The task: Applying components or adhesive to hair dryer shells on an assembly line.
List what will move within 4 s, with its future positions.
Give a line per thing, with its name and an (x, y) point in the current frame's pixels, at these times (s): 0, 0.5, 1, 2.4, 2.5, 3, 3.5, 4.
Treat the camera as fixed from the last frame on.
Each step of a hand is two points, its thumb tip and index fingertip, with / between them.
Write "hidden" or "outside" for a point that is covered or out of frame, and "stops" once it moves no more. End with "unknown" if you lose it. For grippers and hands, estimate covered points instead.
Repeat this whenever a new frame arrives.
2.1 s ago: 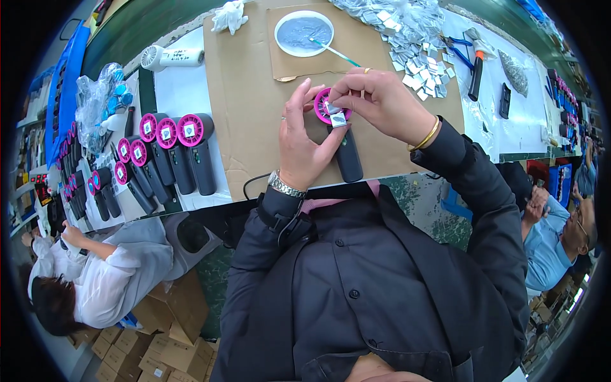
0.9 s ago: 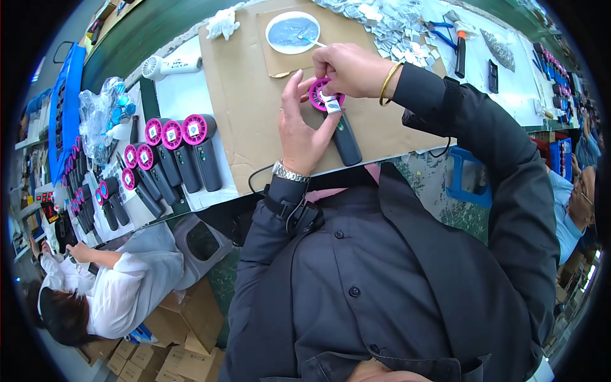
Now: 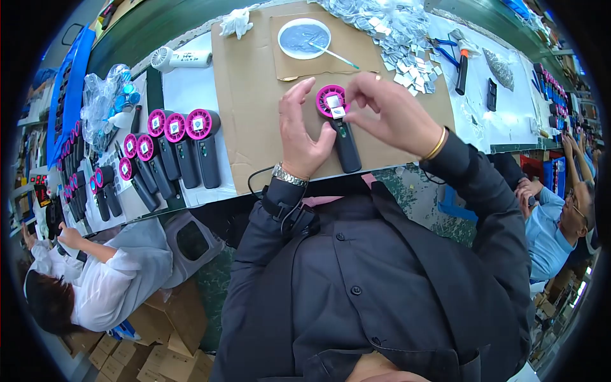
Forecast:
left hand: (330, 120)/(310, 80) (327, 120)/(312, 82) (328, 120)/(313, 83) (329, 116)/(311, 85) (339, 116)/(322, 87) (344, 120)/(318, 89) (344, 121)/(317, 91) (341, 113)/(314, 87)
right hand: (347, 114)/(352, 97) (343, 106)/(342, 96) (339, 105)/(336, 94) (411, 63)/(409, 58) (417, 75)/(412, 69) (391, 61)/(389, 51) (393, 49)/(395, 44) (403, 64)/(398, 49)

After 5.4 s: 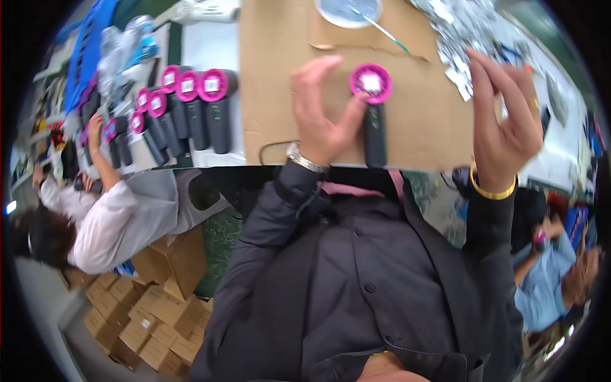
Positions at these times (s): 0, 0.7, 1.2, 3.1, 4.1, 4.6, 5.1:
thin green applicator stick: (380, 30) (380, 30) (394, 9) outside (435, 23) (434, 98) (416, 103)
left hand: (363, 97)/(336, 62) (386, 110)/(354, 61) (386, 111)/(360, 62) (382, 110)/(362, 64) (381, 106)/(361, 63) (378, 107)/(361, 65) (376, 106)/(362, 65)
right hand: (472, 68)/(472, 48) (402, 55)/(405, 46) (413, 19)/(415, 15) (432, 12)/(423, 11) (477, 50)/(458, 43) (464, 115)/(455, 107) (440, 121)/(440, 110)

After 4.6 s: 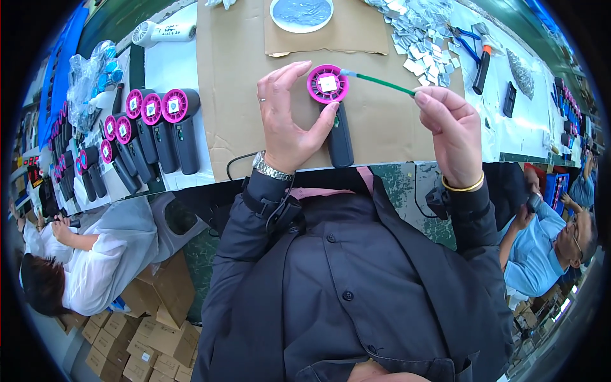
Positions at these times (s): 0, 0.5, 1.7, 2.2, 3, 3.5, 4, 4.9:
thin green applicator stick: (384, 83) (367, 93) (353, 103) (363, 100) (366, 89) (355, 25) (340, 20) (342, 23)
right hand: (420, 95)/(411, 89) (397, 106)/(395, 96) (393, 135)/(377, 123) (394, 121)/(391, 108) (399, 103)/(394, 92) (379, 41)/(372, 27) (363, 34)/(357, 24) (383, 106)/(387, 103)

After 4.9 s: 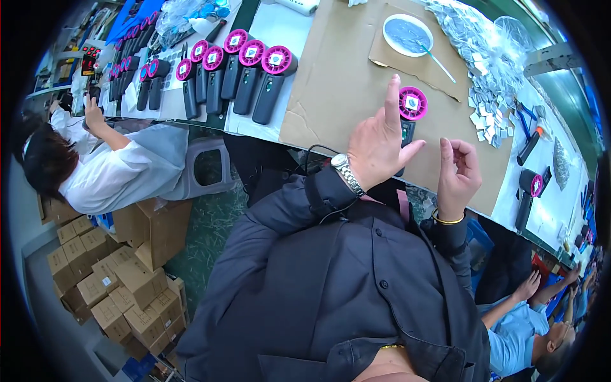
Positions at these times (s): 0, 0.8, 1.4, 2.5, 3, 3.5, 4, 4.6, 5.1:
black handheld fan with pink grille: (408, 126) (321, 54) (283, 28) (287, 21) stops
black handheld fan with pink grille: (528, 198) (528, 198) (528, 198) (532, 193) (408, 114) (394, 117) stops
thin green applicator stick: (437, 63) (437, 63) (437, 63) (437, 63) (437, 63) (437, 63) (440, 50) (438, 48) (433, 54)
left hand: (421, 146)/(393, 75) (340, 57)/(281, 10) (299, 13)/(256, 4) (372, 96)/(370, 87) (395, 107)/(390, 82) (393, 101)/(397, 82) (390, 110)/(403, 99) stops
right hand: (443, 142)/(447, 142) (433, 144)/(437, 146) (437, 146)/(442, 148) (521, 196)/(545, 201) (397, 133)/(434, 102) (435, 96)/(453, 78) (450, 59)/(453, 58) (448, 53)/(451, 52) (446, 58)/(444, 58)

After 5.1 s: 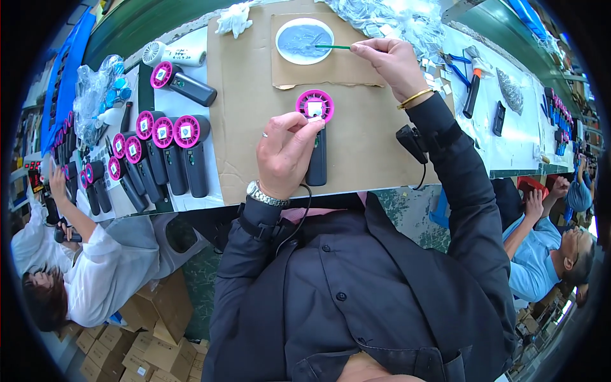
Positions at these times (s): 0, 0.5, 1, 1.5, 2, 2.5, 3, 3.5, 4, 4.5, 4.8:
thin green applicator stick: (339, 47) (338, 42) (343, 33) (349, 28) (339, 48) (346, 30) (357, 79) (335, 122) (331, 124) (338, 120) (344, 116)
right hand: (353, 44)/(352, 44) (350, 43)/(352, 41) (362, 40)/(355, 40) (380, 35)/(366, 36) (357, 43)/(356, 42) (376, 37)/(364, 37) (397, 101)/(396, 83) (369, 139)/(353, 134) (364, 146)/(345, 134) (368, 133)/(360, 127) (370, 128)/(366, 120)

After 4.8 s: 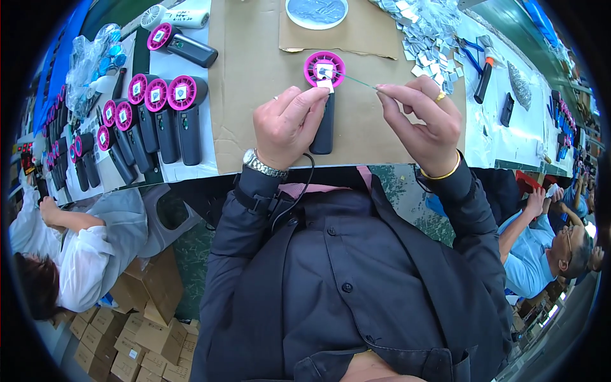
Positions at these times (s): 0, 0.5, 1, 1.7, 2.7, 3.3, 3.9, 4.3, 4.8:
thin green applicator stick: (357, 81) (364, 74) (366, 71) (361, 94) (379, 55) (343, 25) stops
small silver square plate: hidden hidden hidden hidden hidden hidden (421, 85) (409, 85) (323, 81)
left hand: (322, 99)/(325, 87) (322, 99)/(325, 89) (321, 99)/(325, 88) (318, 98)/(319, 89) (322, 98)/(313, 85) (314, 98)/(286, 73) (314, 96)/(284, 68) (329, 95)/(285, 46) (330, 101)/(284, 43)
right hand: (383, 97)/(381, 86) (393, 91)/(392, 77) (395, 84)/(392, 75) (388, 106)/(385, 94) (400, 79)/(397, 64) (418, 36)/(419, 26) (425, 88)/(428, 83) (416, 88)/(419, 82) (322, 68)/(324, 61)

